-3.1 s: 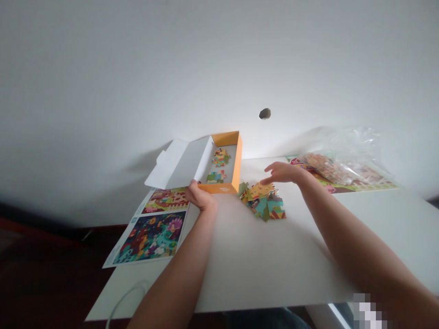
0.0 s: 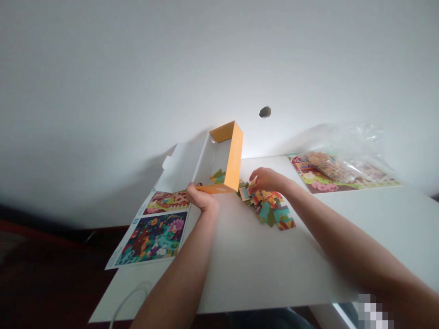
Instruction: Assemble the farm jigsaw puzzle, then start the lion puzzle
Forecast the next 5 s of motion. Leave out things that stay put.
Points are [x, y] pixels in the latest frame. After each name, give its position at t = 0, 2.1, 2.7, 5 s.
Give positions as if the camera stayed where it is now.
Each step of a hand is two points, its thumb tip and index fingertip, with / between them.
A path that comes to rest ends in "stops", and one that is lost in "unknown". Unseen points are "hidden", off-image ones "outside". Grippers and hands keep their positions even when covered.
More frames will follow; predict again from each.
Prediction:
orange puzzle box: [221, 160] [227, 162] [233, 157] [410, 209]
green and yellow jigsaw piece: [218, 176] [269, 167] [236, 220] [236, 220]
left hand: [191, 183]/[197, 186] [197, 181]/[201, 186] [219, 178]/[208, 166] [240, 184]/[239, 184]
right hand: [251, 189]/[251, 182] [276, 169]/[272, 164] [251, 147]/[248, 157] [359, 209]/[381, 189]

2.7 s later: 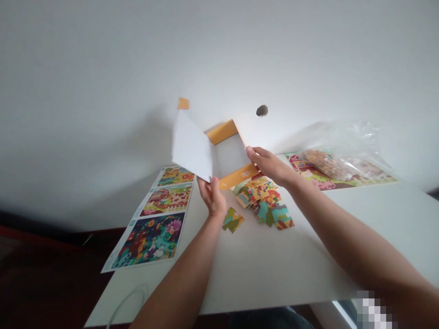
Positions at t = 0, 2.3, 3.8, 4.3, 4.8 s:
orange puzzle box: [228, 157] [405, 206] [405, 212] stops
pile of colorful jigsaw pieces: [264, 201] [264, 201] [251, 204] [249, 204] [249, 201]
left hand: [215, 179]/[204, 166] [237, 184]/[237, 184] [222, 183]/[223, 174] [239, 191]/[239, 179] [230, 183]/[232, 177]
right hand: [246, 146]/[244, 157] [355, 207]/[377, 187] [255, 192]/[255, 181] [257, 192]/[257, 182] [248, 237]/[232, 216]

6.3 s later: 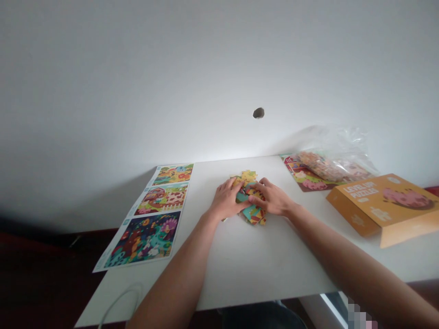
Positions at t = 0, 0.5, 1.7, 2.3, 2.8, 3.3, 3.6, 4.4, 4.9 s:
pile of colorful jigsaw pieces: [247, 196] [246, 197] [248, 196] [247, 192] [244, 189] stops
left hand: [250, 201]/[244, 183] [263, 218]/[246, 184] [256, 213]/[244, 181] [244, 204]/[248, 183] [247, 196]/[234, 176] [238, 189]/[237, 176] [231, 186]/[233, 177] [227, 190]/[231, 180] [236, 193]/[239, 182]
right hand: [249, 197]/[250, 188] [249, 197]/[243, 182] [250, 193]/[251, 180] [251, 191]/[253, 177] [247, 204]/[249, 179] [252, 191]/[254, 175] [257, 186]/[254, 179] [257, 186]/[260, 176] [250, 194]/[248, 183]

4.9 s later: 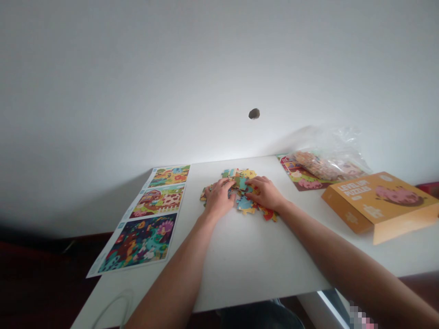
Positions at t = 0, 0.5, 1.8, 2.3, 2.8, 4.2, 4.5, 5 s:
pile of colorful jigsaw pieces: [241, 190] [242, 190] [243, 192] [242, 191] [247, 191] [242, 185] [244, 184] [242, 180]
left hand: [233, 194]/[236, 183] [229, 193]/[225, 182] [235, 189]/[236, 176] [234, 183]/[231, 175] [245, 199]/[242, 185] [228, 186]/[228, 173] [244, 203]/[234, 181] [232, 192]/[231, 178]
right hand: [247, 194]/[245, 184] [246, 196]/[243, 182] [248, 191]/[246, 179] [244, 196]/[242, 179] [266, 178]/[268, 173] [249, 209]/[242, 185] [254, 215]/[250, 180] [252, 193]/[252, 173]

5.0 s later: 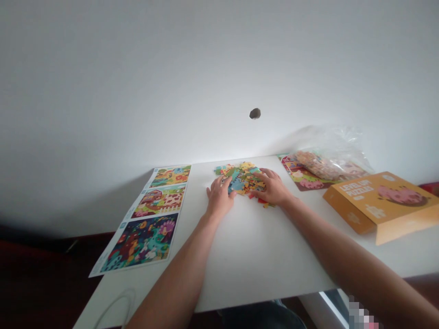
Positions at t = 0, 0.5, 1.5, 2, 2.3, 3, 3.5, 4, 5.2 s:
left hand: [233, 192]/[232, 177] [241, 196]/[241, 185] [237, 194]/[238, 181] [240, 197]/[241, 180] [244, 197]/[245, 177] [247, 197]/[247, 185] [240, 185]/[240, 180] [242, 184]/[241, 192] [240, 183]/[237, 193]
right hand: [253, 192]/[254, 173] [253, 197]/[252, 176] [260, 187]/[262, 171] [258, 189]/[255, 173] [253, 193]/[250, 175] [250, 191]/[249, 182] [252, 189]/[252, 172] [251, 189]/[257, 200] [251, 191]/[255, 203]

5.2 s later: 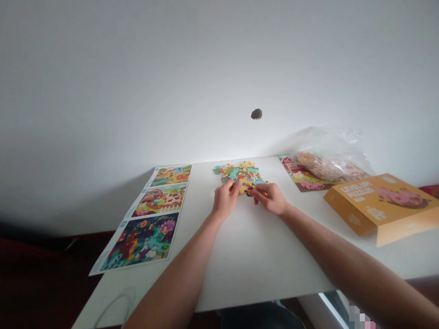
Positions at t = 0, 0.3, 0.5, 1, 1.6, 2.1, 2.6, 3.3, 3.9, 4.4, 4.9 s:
left hand: [241, 183]/[238, 193] [238, 182]/[238, 193] [238, 182]/[238, 193] [237, 183]/[237, 193] [225, 179]/[227, 189] [240, 193]/[236, 182] [233, 193]/[238, 183] [244, 199]/[251, 196] [244, 197]/[244, 188] [235, 192]/[240, 185] [245, 194]/[242, 190]
right hand: [252, 191]/[256, 203] [252, 191]/[255, 204] [252, 191]/[255, 203] [252, 192]/[255, 203] [258, 186]/[255, 190] [260, 189]/[263, 178] [253, 193]/[255, 178] [263, 189]/[272, 179] [259, 191]/[253, 186] [259, 195]/[253, 189] [255, 195]/[253, 192]

